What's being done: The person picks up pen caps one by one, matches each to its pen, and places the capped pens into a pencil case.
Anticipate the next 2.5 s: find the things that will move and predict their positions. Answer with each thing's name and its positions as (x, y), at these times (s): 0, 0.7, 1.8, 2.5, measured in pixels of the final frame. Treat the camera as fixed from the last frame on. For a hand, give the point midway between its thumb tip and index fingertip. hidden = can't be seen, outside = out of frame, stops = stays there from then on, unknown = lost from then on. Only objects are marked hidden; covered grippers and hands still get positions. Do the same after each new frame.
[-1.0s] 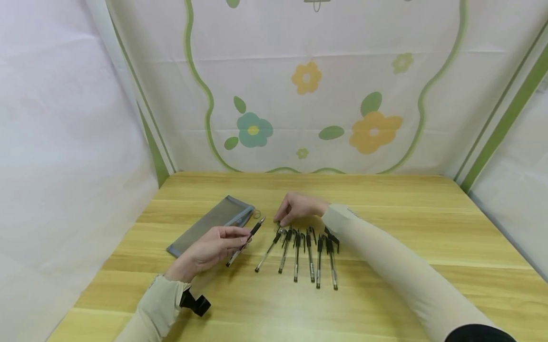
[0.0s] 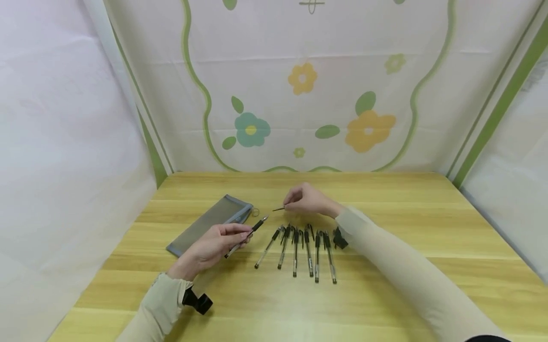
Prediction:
clear pen with black grip: (247, 237) (246, 233) (253, 231) (270, 227)
clear pen cap with black clip: (281, 208) (294, 204) (301, 205) (308, 216)
left hand: (247, 235) (246, 230) (252, 230) (268, 228)
right hand: (285, 210) (301, 205) (310, 205) (315, 216)

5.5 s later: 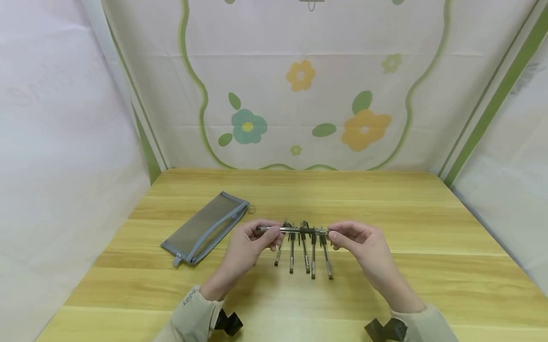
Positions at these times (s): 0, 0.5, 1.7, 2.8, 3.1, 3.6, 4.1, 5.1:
clear pen with black grip: (291, 230) (292, 229) (291, 228) (293, 226) (277, 224) (257, 226) (259, 230) (259, 230)
clear pen cap with black clip: (321, 232) (324, 230) (322, 230) (322, 221) (298, 210) (276, 212) stops
left hand: (281, 230) (278, 228) (278, 229) (281, 231) (264, 235) (242, 240) (247, 245) (257, 240)
right hand: (331, 235) (333, 234) (330, 232) (328, 222) (303, 209) (281, 210) (280, 212) (289, 213)

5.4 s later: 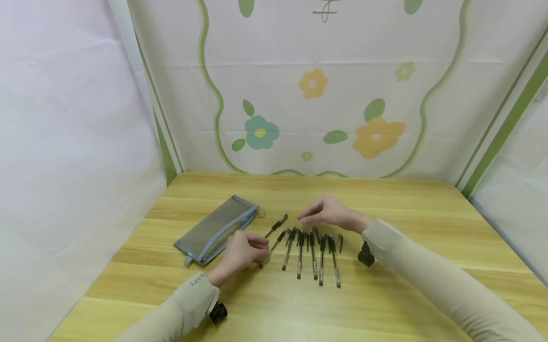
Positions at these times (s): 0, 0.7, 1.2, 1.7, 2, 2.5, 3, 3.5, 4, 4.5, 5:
clear pen with black grip: (273, 248) (273, 248) (274, 247) (273, 238) (272, 238) (266, 231) (265, 231) (265, 232) (264, 233) (263, 231) (261, 229)
clear pen cap with black clip: (288, 236) (288, 236) (288, 236) (288, 236) (288, 236) (288, 236) (288, 235) (287, 235) (286, 237) (283, 235) (285, 219)
clear pen with black grip: (289, 250) (289, 250) (289, 250) (289, 250) (289, 250) (289, 250) (289, 250) (285, 248) (283, 247) (281, 246) (278, 243)
left hand: (269, 250) (271, 256) (270, 253) (270, 245) (267, 247) (260, 240) (259, 241) (258, 241) (258, 242) (258, 241) (255, 239)
right hand: (301, 221) (305, 222) (306, 223) (305, 223) (300, 224) (291, 227) (287, 231) (286, 234) (284, 236) (284, 236) (288, 220)

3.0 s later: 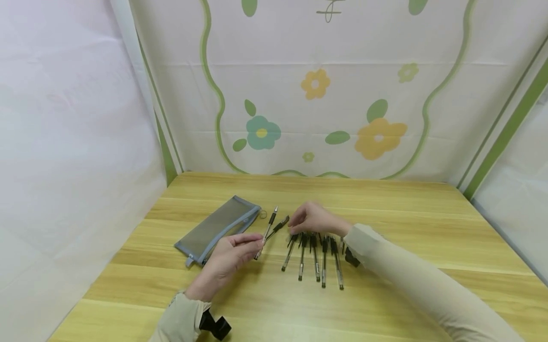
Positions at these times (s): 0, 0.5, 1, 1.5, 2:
clear pen cap with black clip: (290, 237) (290, 236) (288, 238) (286, 236) (288, 220)

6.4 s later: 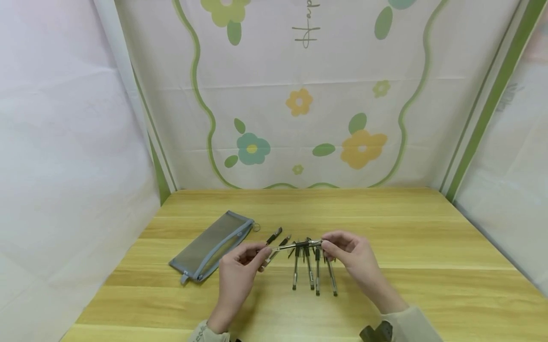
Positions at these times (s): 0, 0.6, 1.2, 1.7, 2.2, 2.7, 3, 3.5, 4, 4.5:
clear pen with black grip: (287, 247) (285, 243) (287, 246) (288, 247) (289, 249) (288, 249) (292, 247) (293, 246) (282, 239) (273, 244)
clear pen cap with black clip: (315, 243) (315, 243) (318, 244) (318, 245) (318, 246) (317, 246) (321, 244) (322, 242) (306, 227) (290, 226)
left hand: (268, 250) (263, 246) (268, 250) (269, 251) (269, 252) (270, 253) (274, 250) (273, 250) (266, 248) (261, 261)
right hand: (323, 245) (324, 246) (326, 245) (326, 247) (326, 248) (326, 249) (330, 245) (330, 243) (311, 226) (294, 223)

